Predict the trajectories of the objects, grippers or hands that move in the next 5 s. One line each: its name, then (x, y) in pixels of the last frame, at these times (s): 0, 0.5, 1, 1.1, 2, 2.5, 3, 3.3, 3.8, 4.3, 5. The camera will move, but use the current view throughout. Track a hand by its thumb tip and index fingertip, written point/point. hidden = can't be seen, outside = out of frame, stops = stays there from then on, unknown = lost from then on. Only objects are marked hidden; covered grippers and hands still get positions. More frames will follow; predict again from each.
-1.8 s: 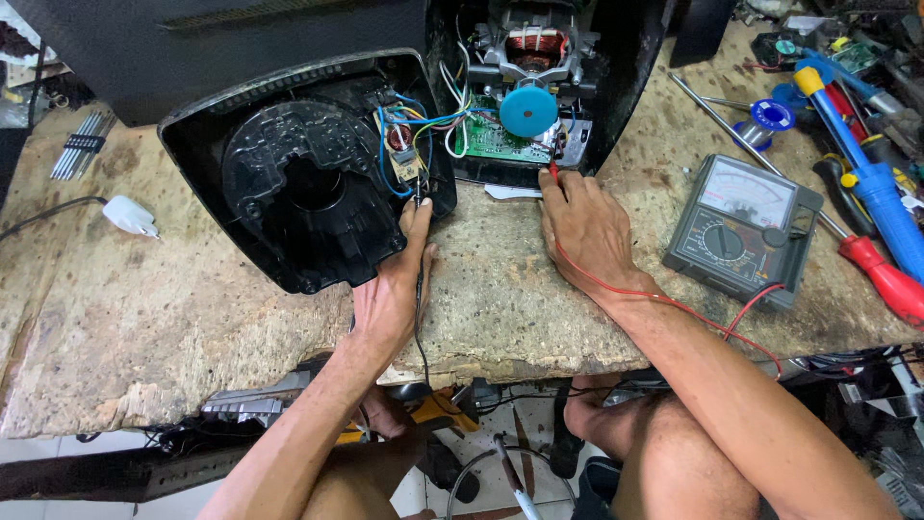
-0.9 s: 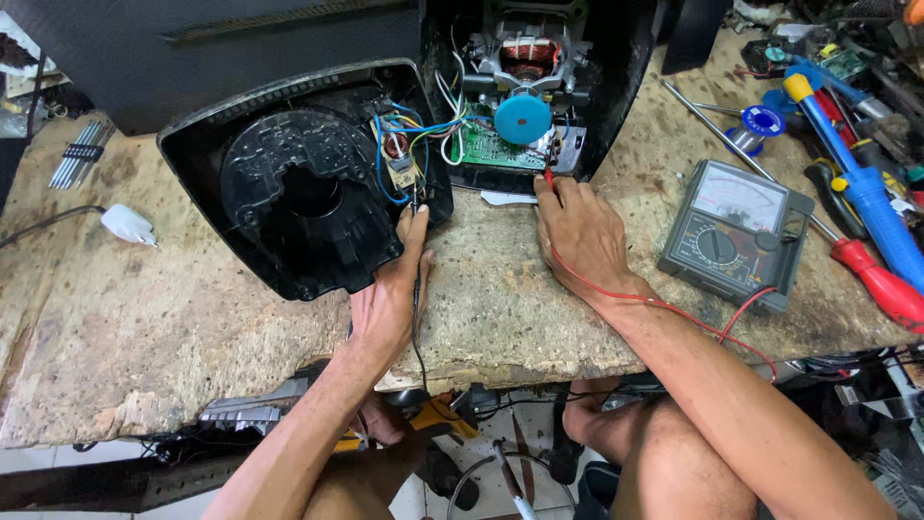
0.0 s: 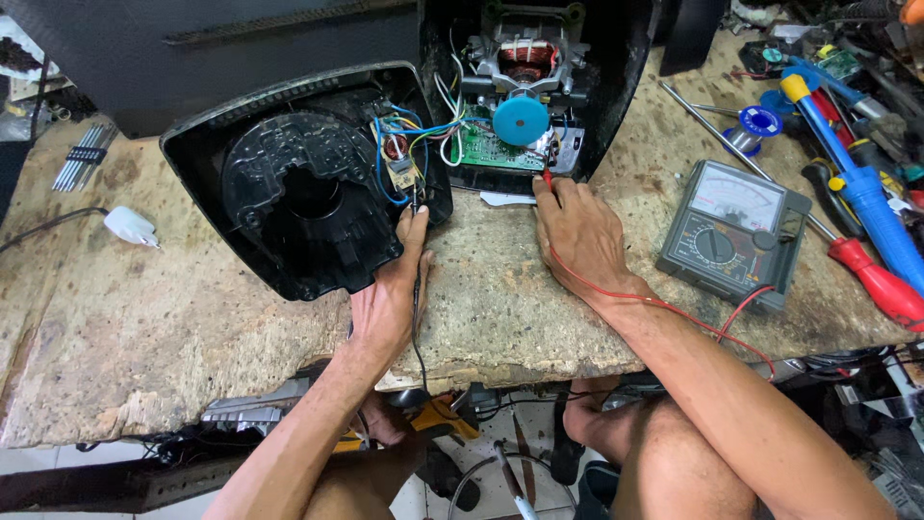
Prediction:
red multimeter probe: (547, 178) (548, 180) (548, 179) (548, 179) (548, 179) (548, 179) (543, 188) (584, 201) (607, 167) (611, 170) (598, 162)
left hand: (427, 255)/(426, 212) (426, 256)/(424, 211) (427, 255)/(425, 211) (427, 256)/(426, 212) (415, 266)/(415, 220) stops
right hand: (545, 215)/(537, 185) (544, 214)/(536, 184) (545, 212)/(536, 185) (545, 213)/(536, 184) (542, 212)/(536, 183) (542, 213)/(536, 183) (530, 220)/(531, 196) (561, 198)/(564, 185) (594, 173)/(598, 161) (601, 165)/(603, 157) (594, 164)/(593, 150)

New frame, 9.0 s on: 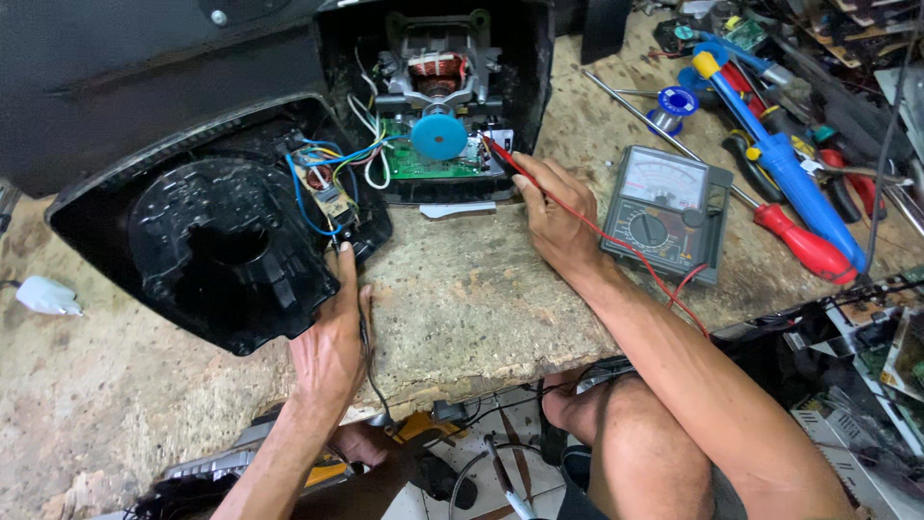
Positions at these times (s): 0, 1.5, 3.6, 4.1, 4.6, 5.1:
red multimeter probe: (513, 163) (507, 165) hidden hidden (682, 358) (588, 312)
black multimeter probe: (338, 244) (339, 245) (347, 227) (343, 232) (330, 237) (331, 241)
left hand: (367, 288)/(349, 247) (364, 290)/(346, 249) (375, 270)/(360, 231) (370, 272)/(355, 236) (357, 279)/(338, 242) (359, 285)/(338, 243)

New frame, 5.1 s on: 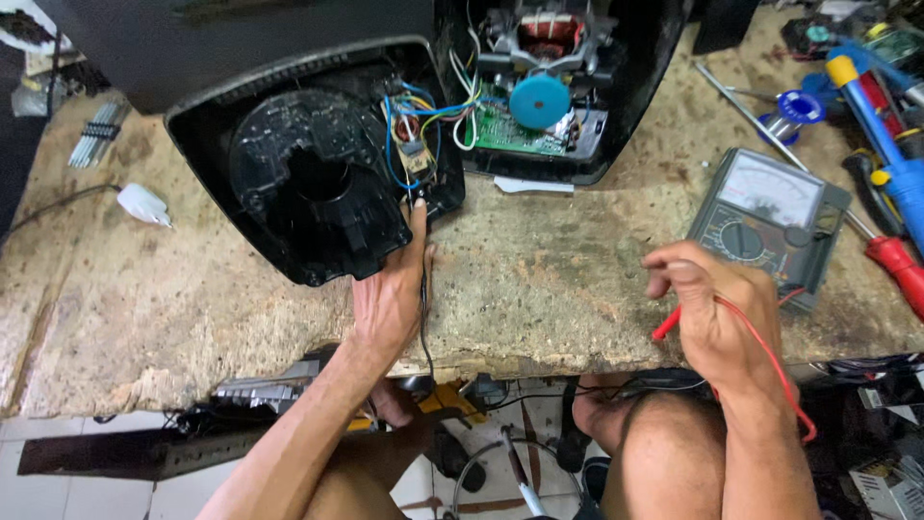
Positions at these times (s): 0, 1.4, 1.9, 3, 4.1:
red multimeter probe: (673, 318) (626, 156) (623, 155) (618, 141) (618, 141)
right hand: (679, 255)/(647, 266) (629, 157)/(629, 146) (628, 157)/(633, 154) (620, 142)/(626, 132) (622, 148)/(628, 136)

